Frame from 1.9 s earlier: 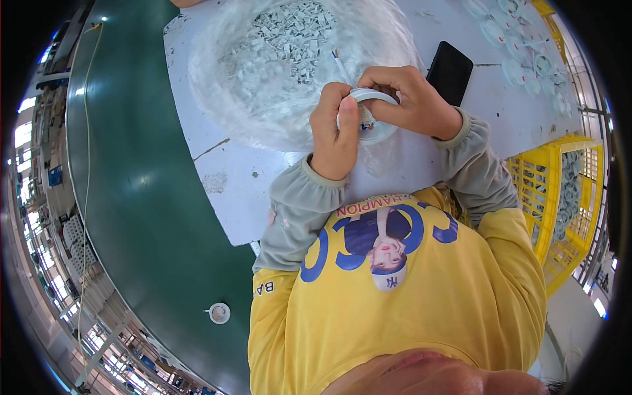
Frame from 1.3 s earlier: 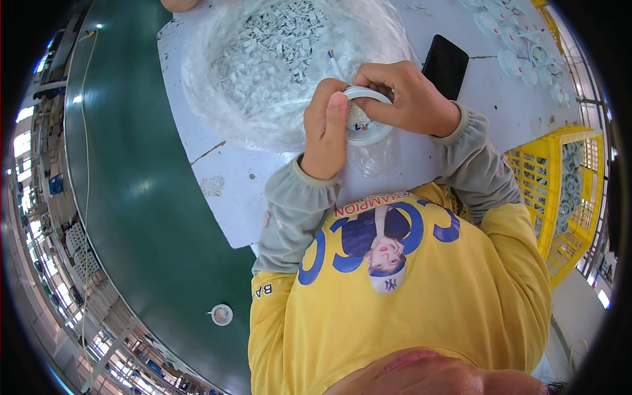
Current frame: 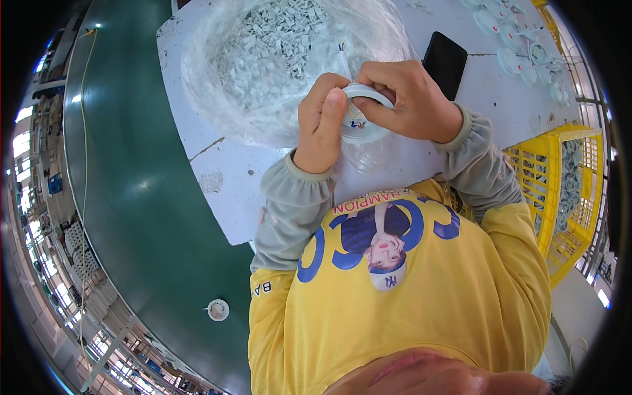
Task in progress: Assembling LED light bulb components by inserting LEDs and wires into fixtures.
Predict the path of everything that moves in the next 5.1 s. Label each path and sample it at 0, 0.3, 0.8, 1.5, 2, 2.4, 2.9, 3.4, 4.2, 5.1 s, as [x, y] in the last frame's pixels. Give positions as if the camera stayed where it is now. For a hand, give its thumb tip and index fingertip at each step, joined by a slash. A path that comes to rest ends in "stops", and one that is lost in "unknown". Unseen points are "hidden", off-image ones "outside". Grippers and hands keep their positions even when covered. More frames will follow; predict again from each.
small white plastic clip: hidden hidden hidden hidden hidden [357, 97] [360, 87] [367, 19] hidden hidden
left hand: [338, 90]/[353, 99] [335, 90]/[351, 97] [341, 93]/[358, 98] [335, 92]/[353, 98] [335, 85]/[357, 96] [365, 112]/[352, 102] [362, 108]/[350, 105] [368, 114]/[357, 107] [368, 103]/[360, 98] [356, 103]/[351, 95]
right hand: [364, 104]/[374, 94] [366, 100]/[372, 90] [373, 105]/[380, 95] [364, 104]/[371, 97] [366, 103]/[376, 94] [369, 96]/[373, 109] [370, 89]/[373, 87] [380, 21]/[372, 22] [307, 21]/[306, 17] [354, 33]/[340, 40]

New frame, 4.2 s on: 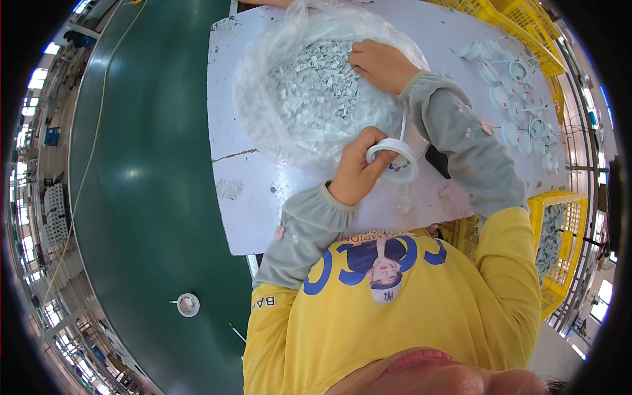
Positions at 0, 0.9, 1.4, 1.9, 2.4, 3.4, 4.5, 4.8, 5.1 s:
white round LED housing with wire: [394, 160] [388, 160] [390, 161] [389, 160] [395, 159] [388, 153] [405, 157] stops
small white plastic clip: hidden [397, 108] [391, 105] [395, 115] hidden hidden hidden [414, 130] [412, 132]
left hand: [394, 153]/[389, 147] [385, 151]/[383, 144] [388, 151]/[384, 142] [386, 150]/[384, 143] [394, 151]/[389, 146] [387, 146]/[382, 136] [403, 146]/[402, 146] [404, 144]/[402, 141] [407, 148]/[407, 142]
right hand: [357, 67]/[356, 63] [403, 94]/[389, 97] [398, 103]/[383, 91] [403, 113]/[395, 105] [407, 136]/[403, 121] [404, 145]/[399, 138] [413, 144]/[408, 143] [420, 136]/[415, 136] [421, 138]/[416, 138]

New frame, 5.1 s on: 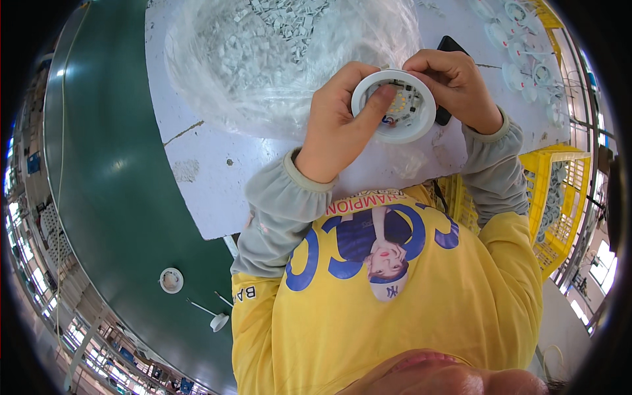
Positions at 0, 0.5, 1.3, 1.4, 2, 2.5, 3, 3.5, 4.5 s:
white round LED housing with wire: [394, 107] [395, 113] [393, 108] [391, 107] [388, 111] [382, 113] [377, 114] [361, 107] [375, 119]
small white plastic clip: [397, 70] [394, 75] hidden hidden hidden hidden hidden hidden [442, 5]
left hand: [391, 92]/[390, 84] [397, 98]/[393, 90] [389, 92]/[382, 81] [388, 90]/[381, 83] [385, 84]/[382, 92] [374, 84]/[374, 95] [370, 88]/[372, 101] [346, 84]/[352, 83] [354, 95]/[365, 95]
right hand: [410, 78]/[403, 78] [413, 86]/[405, 89] [399, 98]/[399, 91] [398, 99]/[397, 90] [394, 100]/[394, 90] [388, 102]/[397, 94] [382, 105]/[386, 99] [380, 66]/[383, 49] [446, 8]/[445, 1]

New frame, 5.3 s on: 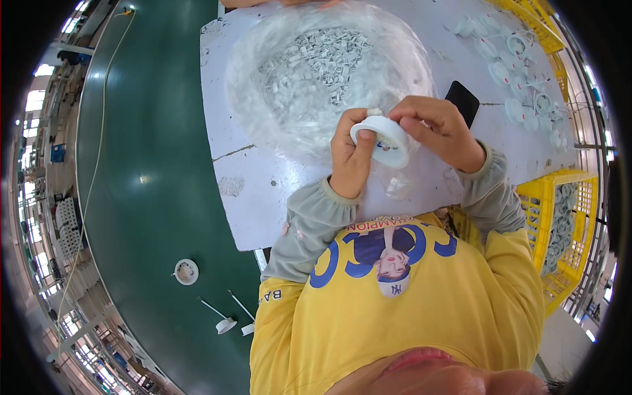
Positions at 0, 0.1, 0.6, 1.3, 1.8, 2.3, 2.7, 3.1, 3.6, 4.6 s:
white round LED housing with wire: [383, 140] [372, 146] [364, 156] [353, 147] [352, 150] [346, 142] [431, 46] [571, 209] hidden hidden
white round LED housing with wire: [186, 272] [186, 272] [186, 272] [186, 272] [186, 272] [186, 272] [186, 272] [186, 272] [186, 272] [175, 257]
left hand: [371, 129]/[375, 118] [356, 128]/[365, 116] [338, 126]/[369, 129] [326, 123]/[361, 121] [323, 121]/[356, 123] [314, 119]/[353, 122] [315, 120]/[340, 109] [341, 114]/[350, 114] [368, 124]/[367, 118] [257, 204]/[241, 200]
right hand: [403, 129]/[393, 122] [395, 141]/[386, 130] [391, 150]/[375, 131] [375, 162]/[376, 138] [381, 148]/[377, 133] [383, 138]/[375, 121] [478, 112]/[458, 100] [568, 218]/[566, 219] [529, 121]/[530, 106] [190, 245]/[170, 252]

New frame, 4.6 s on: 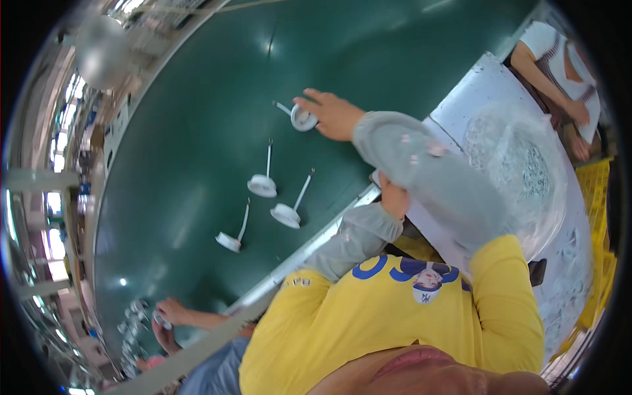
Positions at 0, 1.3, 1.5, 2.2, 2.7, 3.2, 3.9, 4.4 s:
white round LED housing with wire: [303, 117] [543, 242] [532, 238] [538, 219] [535, 231] [516, 252] [518, 228] [524, 216]
left hand: [408, 174]/[403, 157] [520, 226]/[530, 195] [513, 253]/[538, 211] [519, 250]/[520, 181] [523, 215]/[520, 212] [506, 256]/[512, 246] [510, 215]/[510, 212] [518, 205]/[518, 198]
right hand: [317, 127]/[297, 108] [531, 244]/[542, 242] [522, 238]/[528, 230] [530, 233]/[537, 204] [538, 217]/[534, 206] [517, 183]/[516, 179] [516, 179]/[514, 175] [543, 187]/[541, 183]

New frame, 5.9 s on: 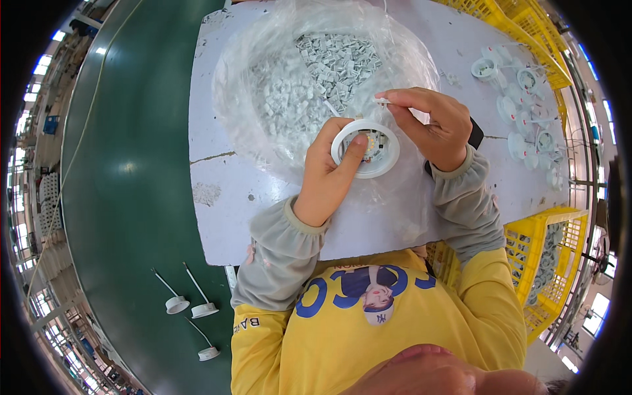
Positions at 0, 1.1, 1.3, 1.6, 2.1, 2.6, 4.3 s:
left hand: [364, 137]/[365, 130] [359, 135]/[360, 133] [366, 140]/[365, 137] [366, 138]/[361, 133] [371, 139]/[362, 127] [374, 143]/[365, 131] [347, 133]/[353, 145]
right hand: [394, 106]/[392, 97] [366, 116]/[366, 113] [369, 116]/[367, 113] [378, 121]/[371, 116] [382, 123]/[375, 117] [388, 126]/[375, 120] [371, 142]/[376, 126]

